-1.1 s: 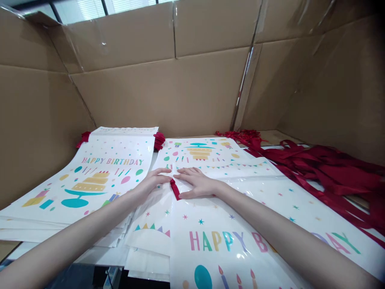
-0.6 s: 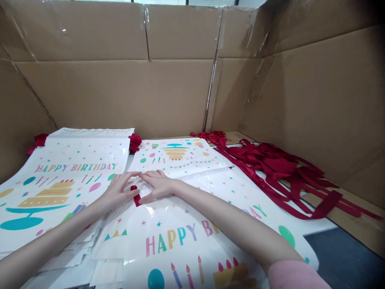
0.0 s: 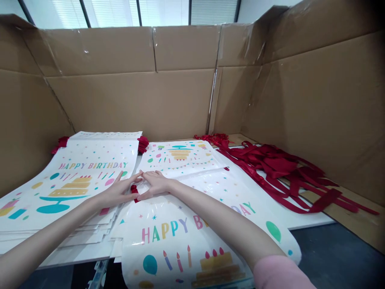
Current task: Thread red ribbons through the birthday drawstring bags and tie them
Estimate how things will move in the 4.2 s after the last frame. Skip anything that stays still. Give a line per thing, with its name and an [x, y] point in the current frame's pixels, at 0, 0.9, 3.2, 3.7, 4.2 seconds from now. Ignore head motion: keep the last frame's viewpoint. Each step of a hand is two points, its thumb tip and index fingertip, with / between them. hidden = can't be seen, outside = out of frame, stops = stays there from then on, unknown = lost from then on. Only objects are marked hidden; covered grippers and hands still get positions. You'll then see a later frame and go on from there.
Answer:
thin metal threading rod: hidden [198, 172] [215, 143] [190, 158] [190, 159]
left hand: [139, 193]/[144, 170] [139, 195]/[147, 179] [140, 196]/[147, 180] [140, 196]/[145, 175] [141, 197]/[145, 175]
right hand: [137, 201]/[139, 177] [223, 164]/[222, 165] [263, 131]/[264, 130] [217, 150]/[214, 148] [146, 194]/[134, 202]

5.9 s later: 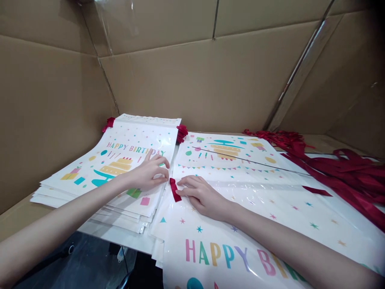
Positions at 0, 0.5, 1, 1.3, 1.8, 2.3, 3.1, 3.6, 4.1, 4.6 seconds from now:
white Happy Birthday drawstring bag: [265, 249] [257, 248] [252, 246] [253, 246] [255, 248] [257, 251] [260, 253] [262, 255] [271, 261] [269, 262]
left hand: [168, 179]/[167, 182] [164, 197]/[172, 196] [167, 200]/[173, 192] [170, 203]/[171, 189] [171, 199]/[168, 189] [170, 197]/[170, 188] [169, 195]/[175, 192] [170, 194]/[178, 189] [169, 189]/[176, 192] [165, 201]/[177, 201]

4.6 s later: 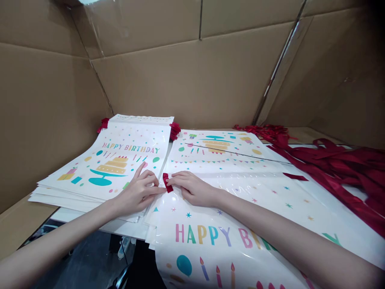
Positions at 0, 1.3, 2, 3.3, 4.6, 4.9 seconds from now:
white Happy Birthday drawstring bag: [247, 237] [236, 228] stops
right hand: [184, 189]/[166, 187] [172, 187]/[164, 186] [172, 187]/[164, 186] [176, 189]/[163, 186] stops

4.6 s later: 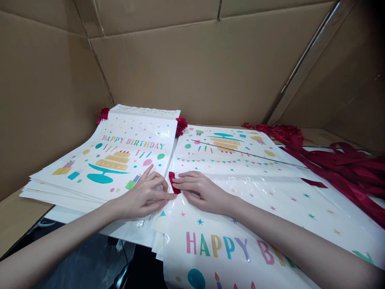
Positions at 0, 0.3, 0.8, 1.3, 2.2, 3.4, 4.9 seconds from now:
white Happy Birthday drawstring bag: [262, 245] [261, 245] [263, 247] [265, 248] [259, 254] [257, 254] [249, 243]
left hand: [165, 201]/[177, 200] [163, 198]/[175, 198] [164, 199]/[176, 200] [165, 199]/[178, 200] [177, 180]/[183, 169] [174, 182]/[181, 170] [176, 184]/[182, 171]
right hand: [186, 192]/[171, 189] [185, 192]/[171, 188] [186, 192]/[172, 190] [186, 193]/[173, 191] [186, 193]/[176, 191] [203, 198]/[190, 191] [301, 182]/[312, 181]

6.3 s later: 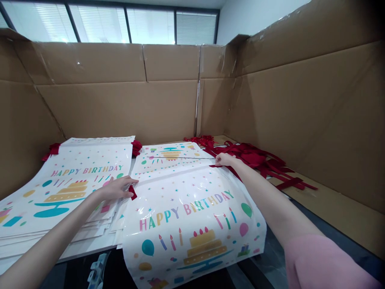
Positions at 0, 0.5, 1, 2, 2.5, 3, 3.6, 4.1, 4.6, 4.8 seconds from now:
white Happy Birthday drawstring bag: [190, 217] [190, 217] [190, 217] [191, 216] [197, 213] stops
left hand: [134, 192]/[138, 182] [134, 192]/[139, 182] [134, 192]/[139, 182] [133, 193]/[139, 183] [133, 195]/[139, 183] [132, 196]/[139, 184] [132, 181]/[130, 185] [133, 185]/[129, 189] [136, 182]/[132, 180] [136, 184]/[131, 178]
right hand: [216, 166]/[217, 164] [217, 166]/[218, 165] [216, 163]/[219, 161] [217, 163]/[220, 161] [210, 155]/[212, 156] [139, 200]/[133, 203] [143, 199]/[135, 202] stops

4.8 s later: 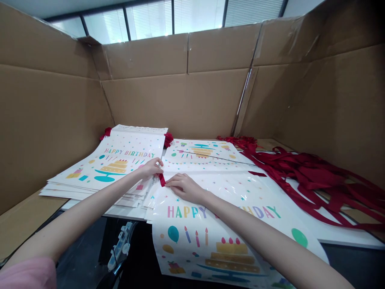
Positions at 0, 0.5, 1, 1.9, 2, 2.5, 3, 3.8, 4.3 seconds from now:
white Happy Birthday drawstring bag: [226, 218] [226, 219] [226, 219] [226, 219] [225, 219] [225, 218] [225, 219] [222, 219] [217, 218]
left hand: [165, 172]/[162, 166] [167, 172]/[162, 166] [166, 174]/[162, 166] [154, 172]/[159, 175] [152, 174]/[159, 177] [156, 183]/[162, 184] [157, 186]/[163, 187] [161, 183]/[164, 185] [160, 182]/[163, 186]
right hand: [172, 187]/[164, 188] [172, 187]/[164, 188] [172, 187]/[164, 187] [172, 187]/[165, 188] [172, 187]/[165, 188] [172, 187]/[165, 188] [173, 187]/[163, 179] [176, 184]/[169, 175] [261, 180]/[254, 177]

